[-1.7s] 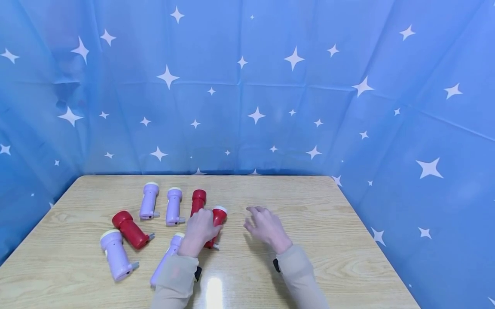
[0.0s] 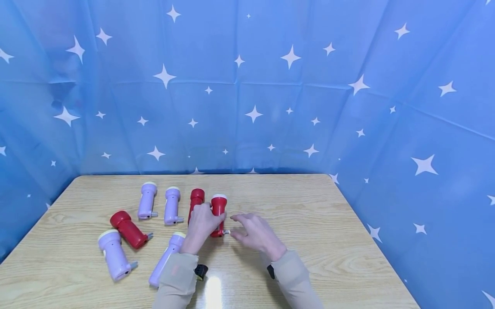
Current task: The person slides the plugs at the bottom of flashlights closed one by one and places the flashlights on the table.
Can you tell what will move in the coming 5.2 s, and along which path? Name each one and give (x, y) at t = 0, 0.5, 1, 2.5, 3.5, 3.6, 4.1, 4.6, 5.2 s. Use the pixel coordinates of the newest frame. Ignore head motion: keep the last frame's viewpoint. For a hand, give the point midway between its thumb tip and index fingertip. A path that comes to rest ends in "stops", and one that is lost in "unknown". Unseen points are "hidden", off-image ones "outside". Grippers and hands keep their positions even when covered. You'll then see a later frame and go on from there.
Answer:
red flashlight with white rim: (218, 215) (220, 211) (221, 210) (222, 209) (223, 208) stops

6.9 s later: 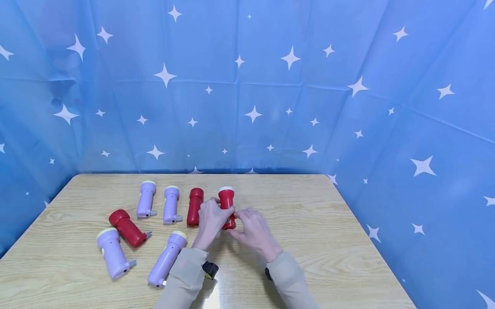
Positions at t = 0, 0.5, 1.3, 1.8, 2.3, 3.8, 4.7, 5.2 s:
red flashlight with white rim: (227, 208) (238, 207) (285, 217) (288, 221) stops
left hand: (232, 206) (245, 209) (294, 216) (297, 219) (289, 219) (204, 200) (203, 210) (205, 208)
right hand: (236, 224) (273, 206) (312, 203) (309, 205) (305, 207) (298, 215) stops

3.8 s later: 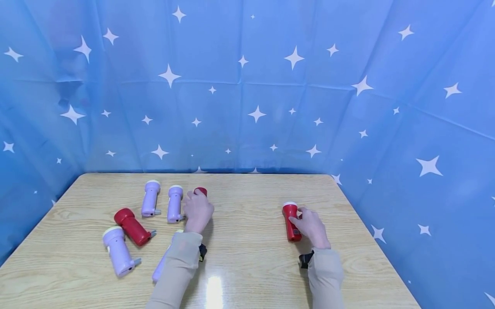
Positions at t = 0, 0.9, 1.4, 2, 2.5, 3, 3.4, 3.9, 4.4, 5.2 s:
all-red flashlight: (200, 204) (200, 205) (201, 204) (206, 201) (210, 198) (216, 197) (219, 198) (225, 197) stops
left hand: (207, 200) (207, 209) (208, 207) (211, 203) (215, 196) (221, 196) (224, 196) (230, 196) (233, 196) (234, 197)
right hand: (301, 215) (300, 214) (299, 214) (296, 213) (285, 208) (267, 207) (256, 209) (247, 211) stops

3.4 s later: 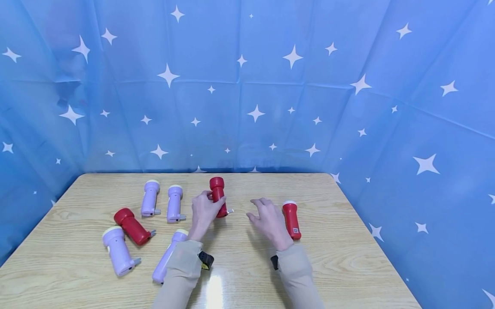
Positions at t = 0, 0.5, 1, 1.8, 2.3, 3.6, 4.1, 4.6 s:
all-red flashlight: (219, 197) (224, 197) (227, 197) stops
left hand: (224, 196) (229, 196) (232, 196) (233, 197) stops
right hand: (255, 208) (246, 210) (243, 212) stops

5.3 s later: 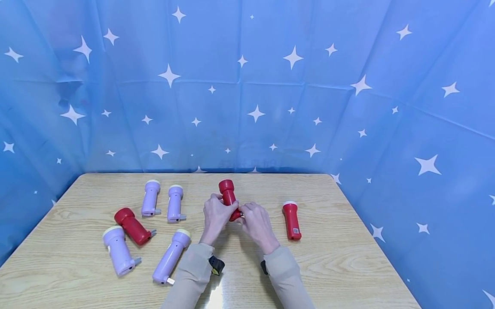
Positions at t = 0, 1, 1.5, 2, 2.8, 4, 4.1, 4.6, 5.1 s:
all-red flashlight: (230, 200) (230, 200) (231, 201) (236, 202) (268, 218) (274, 218) stops
left hand: (235, 200) (235, 200) (236, 200) (242, 201) (276, 218) (278, 217) (275, 216) (256, 215) (224, 220)
right hand: (244, 215) (243, 215) (242, 216) (252, 214) (295, 213) (291, 213) stops

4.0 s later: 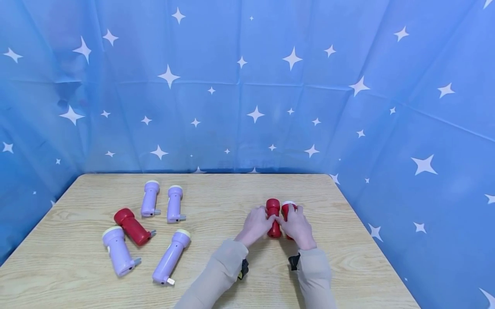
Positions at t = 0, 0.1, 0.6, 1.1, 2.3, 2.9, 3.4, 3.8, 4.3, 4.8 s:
long lavender flashlight with pale yellow rim: (172, 257) (172, 257) (172, 257) (172, 257) (173, 255) (173, 255) (174, 254) (184, 247) (198, 234) (210, 222)
left hand: (277, 217) (275, 216) (256, 215) (224, 220) (182, 250) (181, 256) (183, 256) (192, 249) (205, 235) (218, 220)

